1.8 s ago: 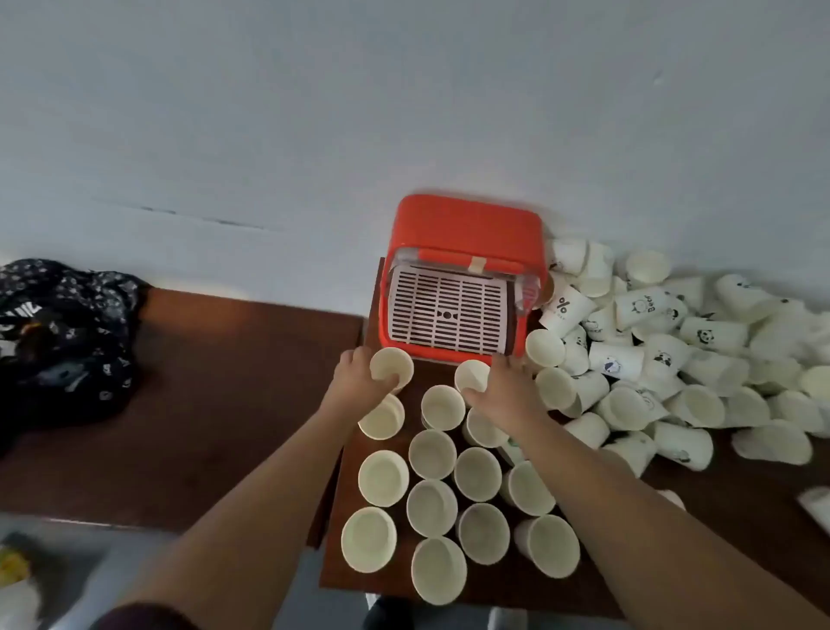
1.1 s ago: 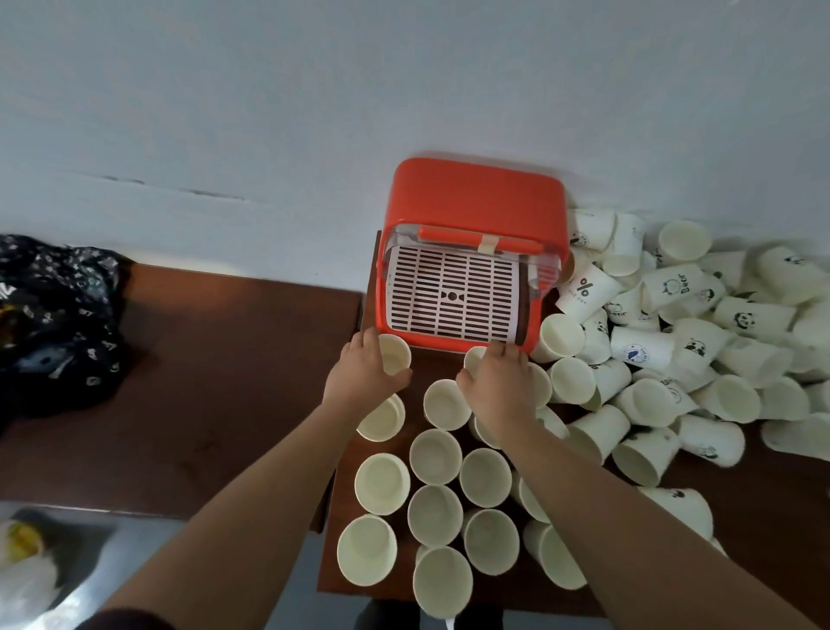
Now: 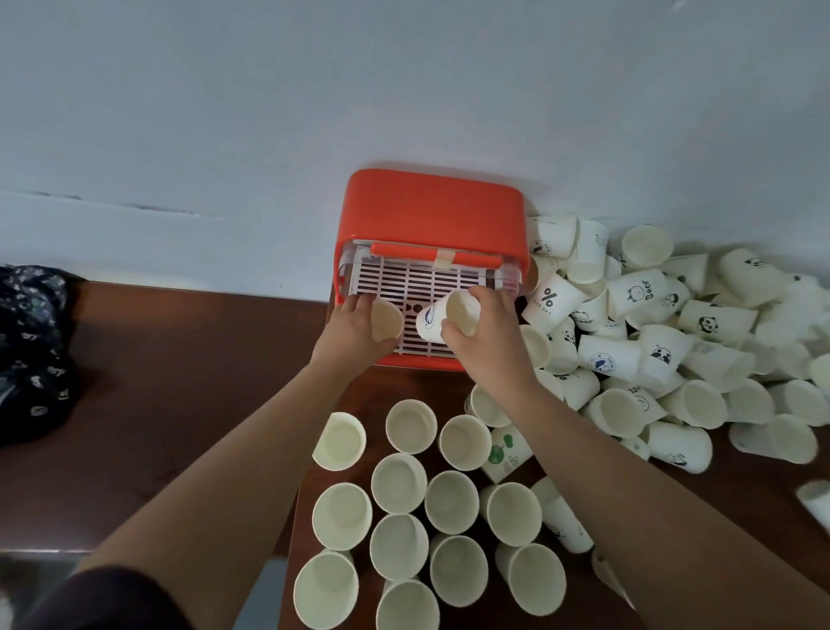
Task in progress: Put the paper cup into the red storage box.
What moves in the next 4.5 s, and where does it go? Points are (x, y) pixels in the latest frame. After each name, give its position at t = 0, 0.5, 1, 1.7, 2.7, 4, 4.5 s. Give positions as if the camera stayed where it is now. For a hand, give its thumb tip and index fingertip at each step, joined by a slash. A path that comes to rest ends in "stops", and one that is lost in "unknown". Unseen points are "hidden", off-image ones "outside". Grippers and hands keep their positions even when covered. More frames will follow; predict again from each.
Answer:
white paper cup: (385, 321) (362, 331) hidden hidden hidden hidden hidden
white paper cup with blue logo: (447, 317) (381, 315) (372, 327) (372, 327) hidden hidden hidden
white paper cup: (340, 442) (340, 442) (340, 442) (330, 425) (375, 327) hidden hidden
white paper cup with green print: (411, 426) (411, 426) (411, 426) (404, 431) (438, 365) (355, 322) (364, 326)
left hand: (398, 345)/(375, 292) (330, 364)/(324, 350) (337, 423)/(330, 390) (335, 455)/(334, 390) (383, 351)/(364, 302) (325, 469)/(329, 445) (329, 495)/(333, 470)
right hand: (447, 322)/(468, 289) (376, 323)/(388, 287) (377, 371)/(389, 331) (416, 454)/(387, 398) (434, 388)/(464, 331) (353, 346)/(365, 290) (381, 497)/(380, 435)

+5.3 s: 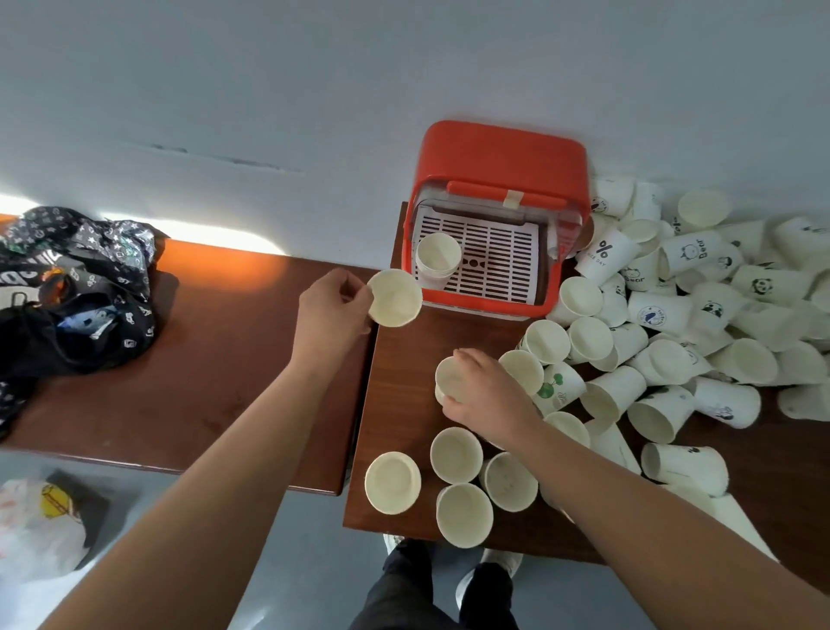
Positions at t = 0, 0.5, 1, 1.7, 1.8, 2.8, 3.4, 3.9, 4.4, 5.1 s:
white paper cup: (393, 297) (441, 238) (440, 230) (425, 252) (425, 252) hidden hidden hidden hidden hidden
white paper cup: (453, 381) (508, 282) (501, 242) (449, 231) (449, 230) (435, 253) (435, 253) (435, 253) (435, 253) hidden
white paper cup: (392, 483) (392, 483) (392, 483) (392, 483) (392, 483) (392, 483) (395, 483) (399, 476) (373, 426) (424, 224)
white paper cup with green print: (456, 456) (456, 456) (456, 456) (456, 456) (456, 456) (456, 456) (451, 455) (445, 447) (444, 421) (501, 266)
left hand: (361, 290)/(364, 297) (410, 234)/(410, 240) (408, 223)/(405, 227) (409, 254)/(412, 243) (412, 245)/(417, 233) (403, 272)/(401, 261) (400, 479)/(392, 438) (399, 515)/(404, 443) (382, 451)/(372, 391) (436, 251)/(413, 198)
right hand: (444, 392)/(455, 346) (504, 292)/(532, 248) (499, 247)/(524, 211) (441, 238)/(455, 206) (441, 237)/(455, 205) (456, 289)/(473, 255) (447, 490)/(451, 426) (446, 469)/(441, 422) (445, 417)/(442, 413) (492, 274)/(520, 238)

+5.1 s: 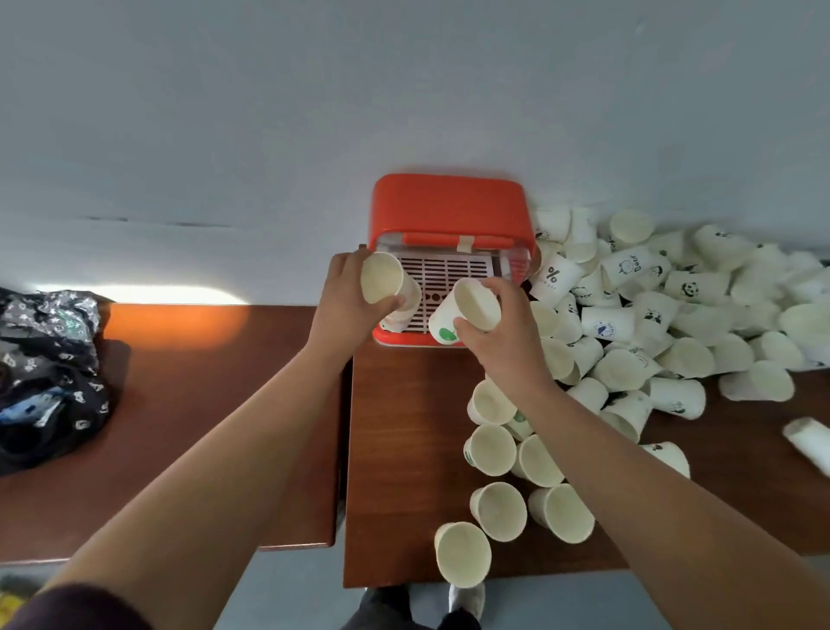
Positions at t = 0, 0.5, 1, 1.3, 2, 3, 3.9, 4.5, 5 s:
white paper cup: (386, 281) (407, 303) (389, 304) (389, 304) hidden hidden hidden hidden hidden
white paper cup with green print: (464, 310) (454, 298) (426, 284) (410, 296) (400, 302) (400, 302) hidden hidden hidden
white paper cup: (492, 403) (492, 403) (492, 403) (492, 403) (492, 403) (481, 377) (412, 290) (403, 293) hidden
white paper cup: (509, 362) (509, 362) (509, 362) (509, 362) (509, 362) (502, 364) (486, 304) (424, 279) (407, 300)
left hand: (401, 304)/(372, 256) (412, 330)/(406, 282) (401, 322)/(391, 287) (382, 288)/(387, 284) (391, 334)/(389, 331) (495, 394)/(462, 347) (427, 303)/(389, 269) (372, 299)/(361, 279) (398, 308)/(391, 279)
right hand: (457, 322)/(478, 286) (446, 304)/(473, 272) (414, 295)/(441, 261) (401, 314)/(418, 270) (496, 350)/(498, 322) (511, 383)/(509, 338) (485, 323)/(505, 276) (415, 296)/(440, 245) (417, 316)/(418, 271)

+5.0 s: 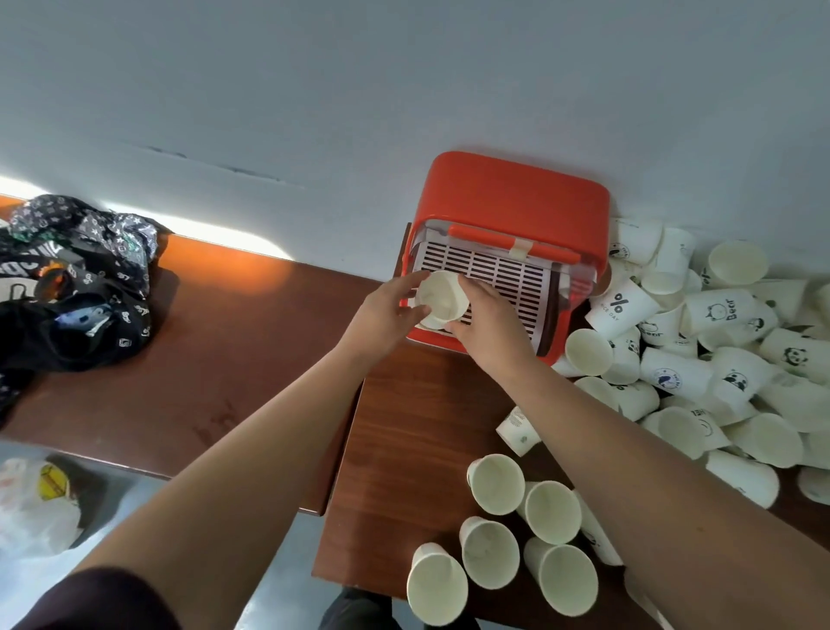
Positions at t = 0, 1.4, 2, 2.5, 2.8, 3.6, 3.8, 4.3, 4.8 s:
white paper cup: (437, 586) (448, 585) (373, 476) (409, 287) (430, 265) hidden hidden hidden hidden
white paper cup with green print: (495, 483) (489, 474) (498, 435) (508, 311) (505, 301) (436, 269) (436, 286) stops
left hand: (428, 306)/(427, 271) outside/(456, 518) (389, 520)/(364, 443) (425, 324)/(394, 256) (450, 291)/(422, 228) (418, 315)/(418, 267) (408, 281)/(412, 266) (406, 302)/(396, 283) (455, 510)/(481, 493)
right hand: (447, 320)/(459, 269) (479, 497)/(501, 442) (485, 469)/(515, 404) (489, 341)/(537, 281) (490, 321)/(535, 268) (420, 283)/(448, 234) (419, 302)/(444, 256) (455, 336)/(473, 294) (507, 583)/(508, 483)

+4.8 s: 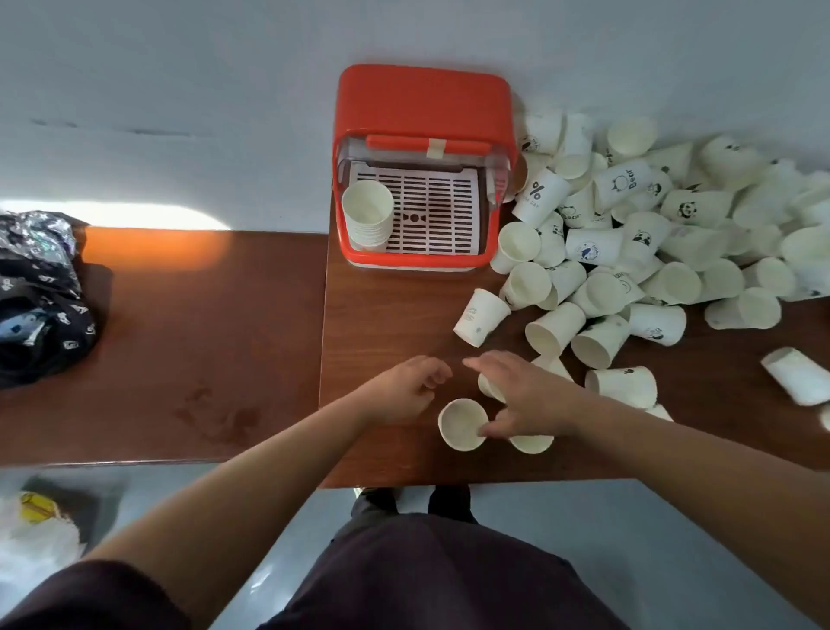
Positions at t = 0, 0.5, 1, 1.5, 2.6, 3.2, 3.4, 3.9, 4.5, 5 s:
white paper cup with green print: (463, 425) (452, 409) (415, 325) (383, 303) (366, 201) (355, 206) hidden hidden hidden hidden
white paper cup with green print: (481, 317) (481, 317) (482, 318) (460, 304) (441, 191) (379, 180) (368, 176) (370, 210) (383, 180) (372, 164)
left hand: (425, 394)/(445, 377) (445, 441)/(451, 383) (430, 339)/(405, 296) (398, 311)/(369, 278) (382, 217)/(348, 172) (363, 243)/(337, 188) (354, 241)/(336, 202) (362, 236)/(351, 206) (368, 199)/(360, 184) (366, 205)/(362, 165)
right hand: (476, 433)/(465, 361) (455, 429)/(451, 377) (484, 317)/(506, 304) (472, 300)/(473, 298) (448, 204)/(452, 198) (379, 199)/(391, 146) (369, 196)/(379, 139) (374, 231)/(380, 176) (381, 207)/(393, 167) (378, 188)/(385, 165)

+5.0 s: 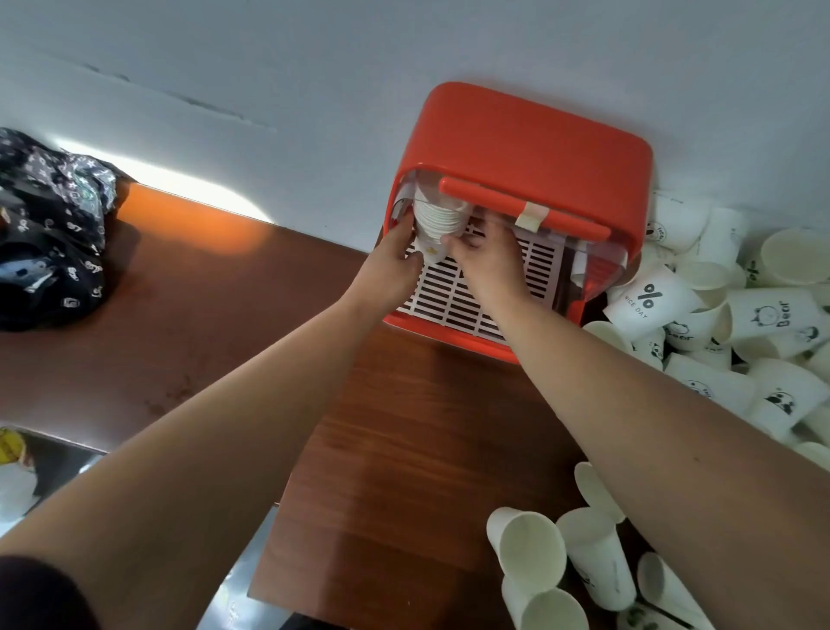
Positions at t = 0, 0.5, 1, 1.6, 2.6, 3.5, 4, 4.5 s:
white paper cup: (527, 547) (527, 547) (527, 547) (518, 523) (465, 294) hidden hidden hidden
white paper cup: (546, 608) (546, 608) (546, 608) (554, 608) (555, 307) (471, 301) stops
white paper cup with blue logo: (597, 559) (597, 559) (597, 559) (597, 559) (597, 559) (597, 559) (597, 559) (611, 574)
left hand: (418, 257)/(428, 206) (458, 379)/(466, 368) (497, 591)/(543, 496) (516, 578)/(536, 480) (469, 331)/(460, 265) (445, 316)/(455, 273) (480, 428)/(490, 414) (589, 599)/(632, 562)
right hand: (441, 238)/(457, 212) (543, 363)/(550, 339) (579, 622)/(611, 572) outside/(605, 590) (536, 332)/(599, 265) (466, 332)/(492, 277) (604, 519)/(629, 482) outside

